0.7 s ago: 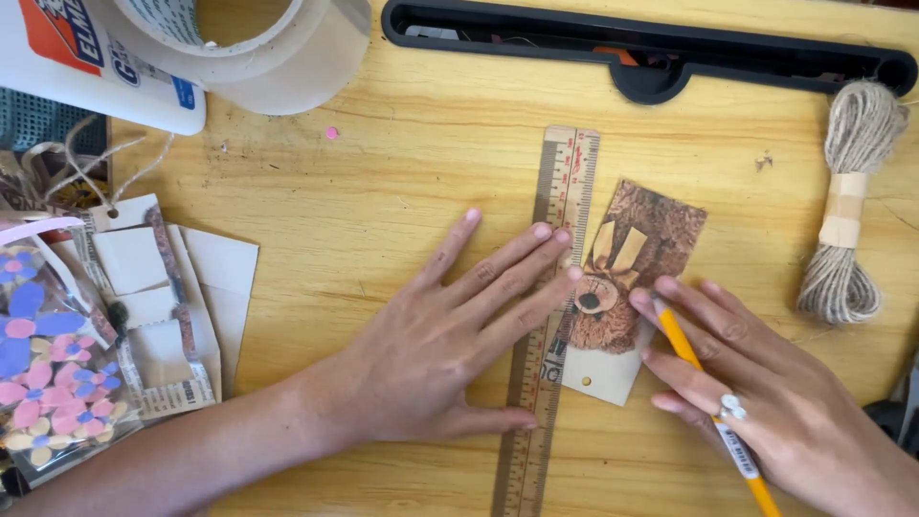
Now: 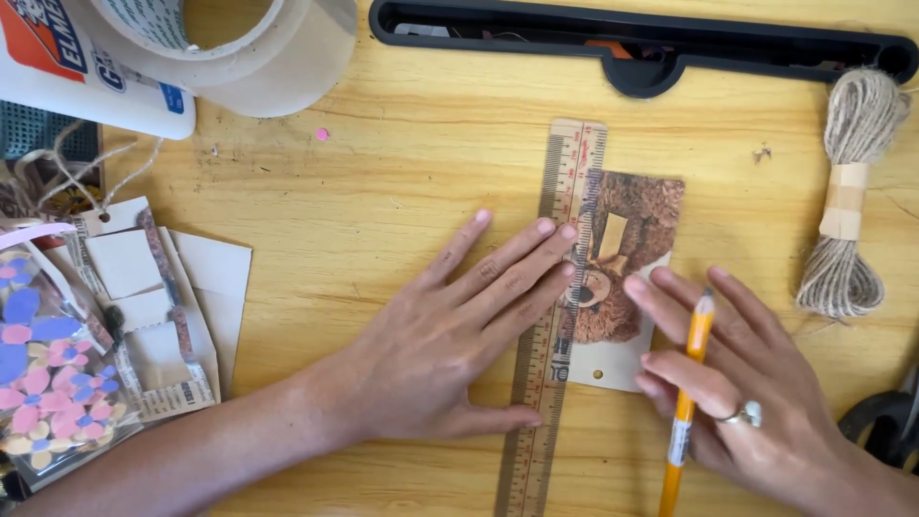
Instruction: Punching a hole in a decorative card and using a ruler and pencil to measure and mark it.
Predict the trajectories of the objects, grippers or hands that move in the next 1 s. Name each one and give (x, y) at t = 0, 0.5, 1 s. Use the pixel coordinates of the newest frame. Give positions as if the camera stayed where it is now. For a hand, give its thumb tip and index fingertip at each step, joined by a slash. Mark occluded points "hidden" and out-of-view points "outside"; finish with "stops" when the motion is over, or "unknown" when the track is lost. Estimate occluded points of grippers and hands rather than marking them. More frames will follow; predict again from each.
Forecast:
right hand: (642, 378)/(658, 365) (617, 378)/(659, 369) (617, 379)/(655, 366)

